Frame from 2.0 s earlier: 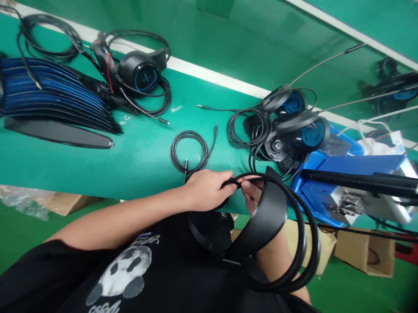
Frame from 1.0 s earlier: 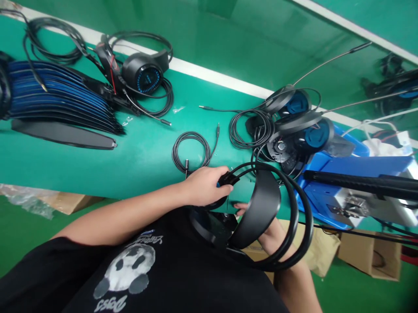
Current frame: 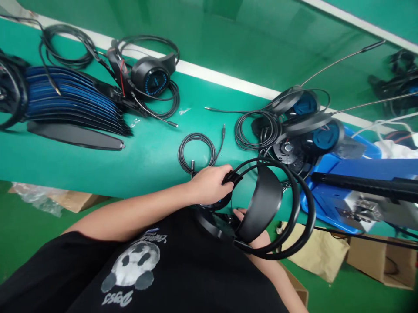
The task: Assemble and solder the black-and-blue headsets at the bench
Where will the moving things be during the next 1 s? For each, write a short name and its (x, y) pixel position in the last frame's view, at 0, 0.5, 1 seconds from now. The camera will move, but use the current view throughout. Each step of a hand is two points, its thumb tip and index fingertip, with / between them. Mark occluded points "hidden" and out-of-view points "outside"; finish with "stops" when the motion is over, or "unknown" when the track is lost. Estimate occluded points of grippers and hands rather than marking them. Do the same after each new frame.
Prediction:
left hand: (231, 185)/(231, 183) (229, 184)/(232, 181) (234, 186)/(239, 177)
right hand: (240, 232)/(232, 221) (265, 223)/(264, 214) (247, 200)/(253, 193)

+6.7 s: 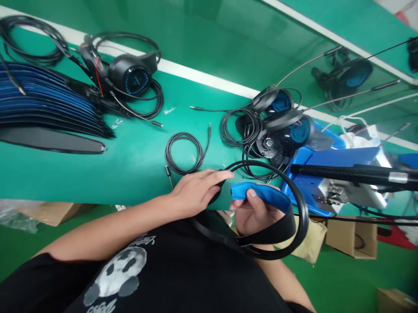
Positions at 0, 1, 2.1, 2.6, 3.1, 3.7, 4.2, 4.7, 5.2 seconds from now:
black-and-blue headset with padded headband: (248, 210) (223, 195) (231, 189) (204, 186) (208, 183) (204, 180) (203, 181) (201, 181) (196, 181)
small dark metal snips: hidden (277, 190) (224, 194) (223, 210) (228, 199) (227, 197) (230, 195) (232, 196) (226, 192)
left hand: (216, 187)/(229, 180) (218, 188)/(207, 191) (224, 187)/(216, 179) (224, 185)/(210, 179) (238, 186)/(226, 181) (235, 185)/(224, 180) (235, 188)/(221, 178) (236, 188)/(217, 169) (228, 183)/(216, 175)
right hand: (248, 189)/(248, 195) (267, 185)/(269, 180) (226, 207)/(225, 214) (224, 219)/(215, 222) (229, 208)/(221, 208) (228, 205)/(218, 203) (231, 205)/(219, 202) (233, 204)/(221, 205) (228, 198)/(218, 196)

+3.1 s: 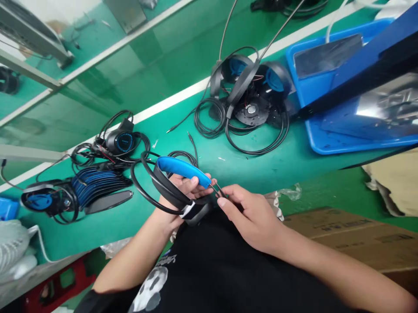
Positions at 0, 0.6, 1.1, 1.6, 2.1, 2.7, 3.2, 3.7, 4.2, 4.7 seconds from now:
black-and-blue headset with padded headband: (176, 190) (175, 188) (173, 190) (173, 190) (173, 191) (173, 186) (171, 193) (173, 196) stops
small dark metal snips: (220, 192) (218, 191) (216, 189) (217, 189) (218, 187) (215, 186) (216, 185) (215, 183) (211, 179) (212, 178)
left hand: (204, 179)/(203, 178) (204, 179)/(202, 178) (203, 183)/(198, 178) (205, 181)/(193, 171) (203, 179)/(197, 177) (200, 176)/(198, 176) (203, 177)/(195, 174) (201, 177)/(189, 176) (200, 175)/(197, 177) (201, 174)/(201, 176)
right hand: (220, 201)/(218, 204) (218, 199)/(215, 200) (216, 198)/(212, 199) (216, 196)/(213, 201) (218, 192)/(214, 193) (215, 193)/(216, 202) (215, 189)/(214, 196) (211, 185)/(213, 196) (209, 183)/(211, 192) (211, 180)/(214, 191)

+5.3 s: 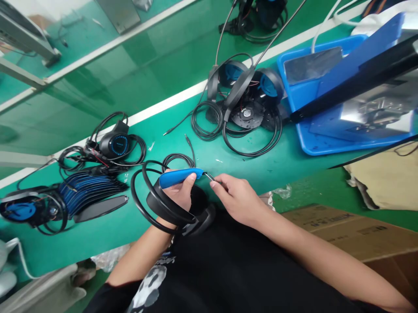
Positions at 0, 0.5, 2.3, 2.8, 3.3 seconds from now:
black-and-blue headset with padded headband: (173, 202) (173, 204) (227, 210) (229, 206) (228, 204)
small dark metal snips: (212, 179) (271, 162) hidden hidden hidden
left hand: (194, 174)/(191, 178) (196, 178)/(190, 180) (194, 188)/(198, 195) (206, 185)/(207, 192) (204, 190)/(211, 182)
right hand: (212, 183)/(214, 192) (268, 165)/(270, 156) (228, 189)/(231, 188) (220, 186)/(217, 190) (220, 189)/(219, 189)

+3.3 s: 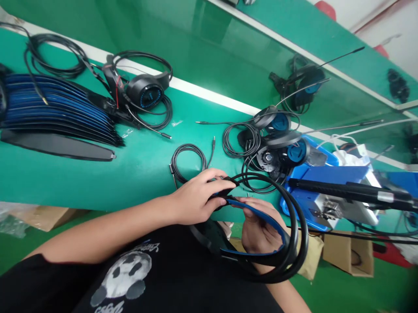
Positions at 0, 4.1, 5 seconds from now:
black-and-blue headset with padded headband: (247, 226) (245, 221) (253, 215)
left hand: (223, 200)/(232, 197) (214, 190)/(226, 175) (231, 207)/(235, 191)

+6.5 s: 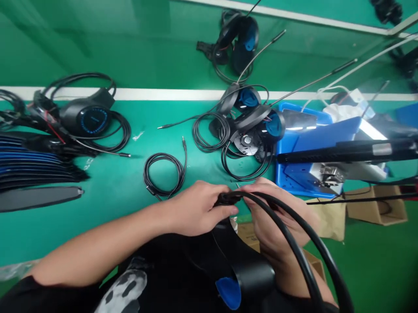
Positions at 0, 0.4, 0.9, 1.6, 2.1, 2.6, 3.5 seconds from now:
black-and-blue headset with padded headband: (248, 256) (253, 248) (244, 234) (239, 225) (236, 224) (257, 275) hidden
left hand: (237, 211)/(227, 216) (238, 203)/(235, 209) (233, 195)/(229, 199) (228, 192)/(228, 195) (227, 191)/(235, 194) (250, 215)/(268, 217) unknown
right hand: (243, 196)/(241, 192) (235, 185)/(234, 186) (232, 175)/(231, 177) (226, 173)/(227, 174) (220, 189)/(221, 176) (256, 215)/(266, 190) unknown

